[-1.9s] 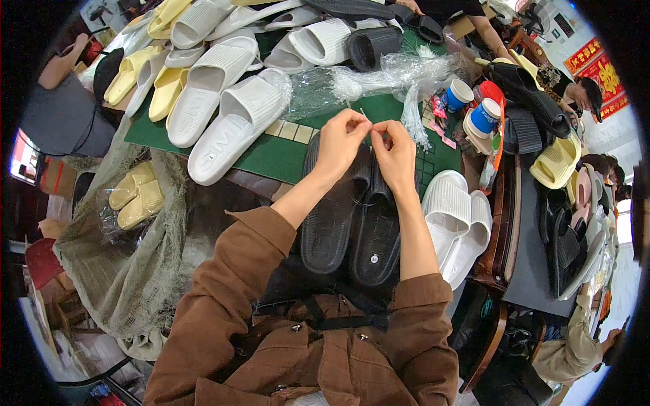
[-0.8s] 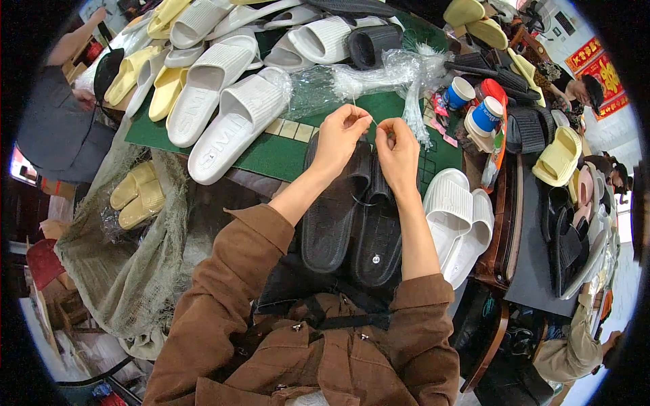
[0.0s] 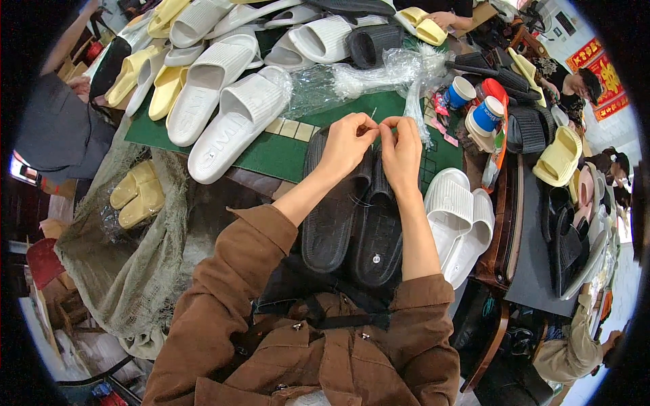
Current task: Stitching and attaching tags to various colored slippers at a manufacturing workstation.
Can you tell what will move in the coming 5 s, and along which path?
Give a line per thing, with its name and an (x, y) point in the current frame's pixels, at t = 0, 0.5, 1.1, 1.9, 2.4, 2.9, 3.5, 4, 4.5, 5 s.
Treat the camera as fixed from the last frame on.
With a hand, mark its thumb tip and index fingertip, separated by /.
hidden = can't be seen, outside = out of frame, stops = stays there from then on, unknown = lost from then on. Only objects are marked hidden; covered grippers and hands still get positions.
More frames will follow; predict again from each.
left hand: (377, 131)/(372, 129) (380, 137)/(376, 133) (378, 141)/(375, 134) (374, 135)/(370, 132) (373, 128)/(369, 128) (367, 117)/(364, 121) (373, 126)/(367, 127) (369, 123)/(366, 125) (371, 124)/(368, 126) (368, 115)/(367, 118)
right hand: (384, 127)/(386, 124) (382, 122)/(387, 119) (383, 125)/(388, 123) (380, 128)/(382, 127) (381, 130)/(383, 129) stops

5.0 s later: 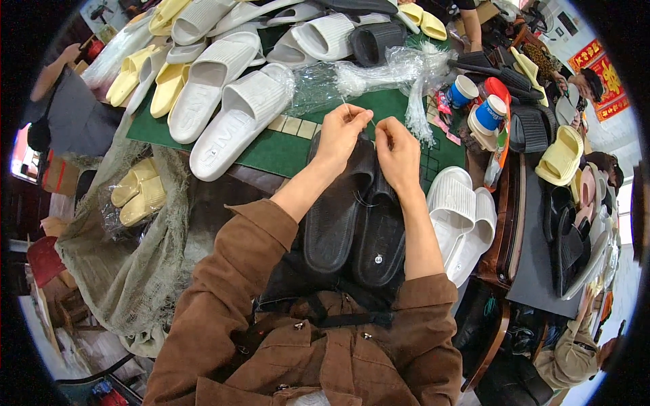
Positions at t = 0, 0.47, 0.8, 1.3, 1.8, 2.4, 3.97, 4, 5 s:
thin clear plastic tag string: (373, 122) (376, 121) (378, 122) (373, 119) (383, 129) (383, 132) (384, 137) stops
left hand: (371, 114)/(370, 117) (372, 118)/(371, 119) (372, 118)/(372, 120) (363, 111)/(368, 112) (375, 132)/(380, 130) (377, 133)/(377, 132) stops
right hand: (380, 132)/(382, 131) (382, 131)/(383, 131) (384, 130)/(386, 129) (386, 132)/(388, 126) (396, 123)/(389, 115) (392, 125)/(390, 120) (397, 125)/(397, 122) stops

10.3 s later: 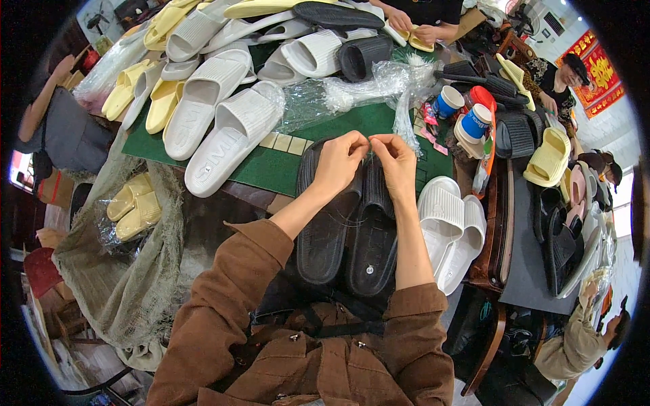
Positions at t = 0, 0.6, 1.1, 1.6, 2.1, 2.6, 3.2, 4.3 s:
black slipper: (325, 221) (325, 221) (325, 221) (325, 221) (325, 221) (325, 221) (325, 221) (328, 197)
black slipper with size sticker: (373, 225) (373, 225) (373, 225) (373, 225) (373, 225) (373, 225) (373, 225) (387, 219)
thin clear plastic tag string: (370, 147) (370, 149) (369, 147) (365, 145) (375, 146) (387, 145) (383, 146) (380, 146)
thin clear plastic tag string: hidden (398, 139) (377, 136) (400, 132) hidden hidden (508, 254) (489, 246)
left hand: (365, 148)/(364, 147) (361, 143)/(363, 143) (362, 138)/(363, 138) (354, 133)/(353, 132) (366, 139)/(368, 129) (387, 124)/(391, 127) (344, 211)/(350, 199) (369, 204)/(358, 192)
right hand: (374, 142)/(372, 140) (411, 134)/(409, 133) (379, 139)/(377, 139) (409, 133)/(400, 126) (488, 107)/(476, 91) (597, 268)/(619, 240) (469, 252)/(474, 238) (450, 233)/(459, 236)

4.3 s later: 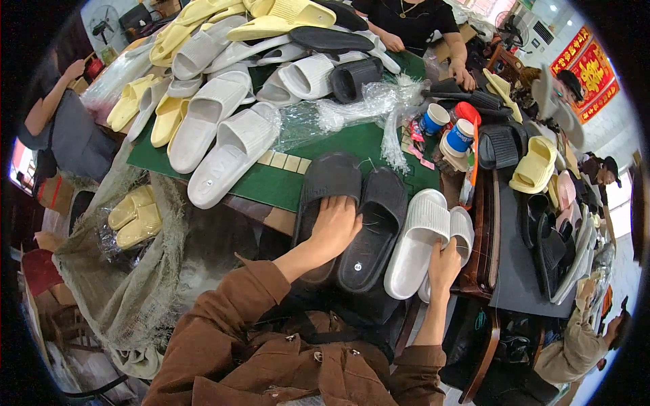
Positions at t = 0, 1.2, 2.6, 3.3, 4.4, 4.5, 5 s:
black slipper: (320, 211) (301, 207) (166, 101) (158, 94) (151, 158) (155, 160) (151, 100)
black slipper with size sticker: (374, 228) (352, 232) (212, 101) (192, 103) (186, 104) (187, 112) (187, 112)
white slipper: (418, 243) (404, 245) (404, 247) (353, 231) (332, 215) stops
white slipper with size sticker: (454, 247) (446, 247) (446, 243) (400, 222) (381, 218) stops
thin clear plastic tag string: (477, 254) (477, 253) hidden (455, 227) (428, 228) (428, 229) (418, 228)
left hand: (359, 217)/(349, 206) (333, 219)/(322, 213) (190, 90)/(180, 86) (179, 103)/(157, 96) (189, 129)/(168, 107) (174, 140)/(144, 128) (164, 95)/(157, 85)
right hand: (439, 243)/(447, 245) (427, 241)/(437, 244) (429, 243)/(437, 246) (381, 221)/(393, 226) (378, 236)/(375, 220) (381, 236)/(377, 221) (372, 238)/(367, 225)

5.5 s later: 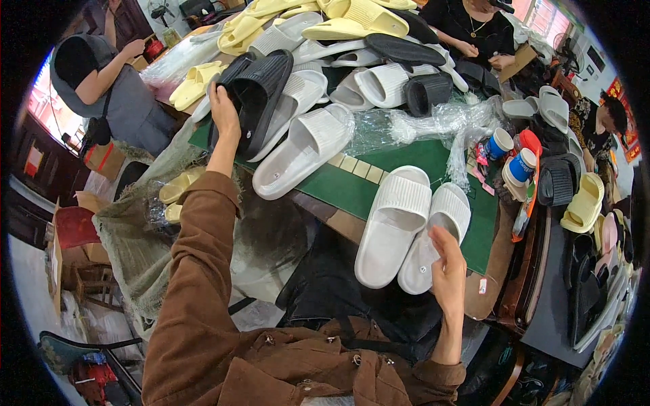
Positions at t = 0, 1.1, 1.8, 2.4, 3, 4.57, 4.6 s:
black slipper: (229, 89) (235, 103) stops
white slipper with size sticker: (437, 236) (437, 236) (437, 236) (437, 237) (431, 244) stops
thin clear plastic tag string: hidden (361, 309) (423, 301) (422, 240) hidden hidden hidden
left hand: (225, 80)/(219, 77) (413, 214)/(427, 219) (383, 251)/(393, 248) (420, 253)/(409, 213) (426, 262)/(411, 231) (418, 237)/(404, 229) (418, 236)/(405, 228)
right hand: (440, 250)/(437, 232) (371, 312)/(355, 295) (478, 254)/(470, 237) (444, 227)/(432, 224) (436, 231)/(426, 226) (412, 240)/(425, 222) (411, 243)/(426, 223)

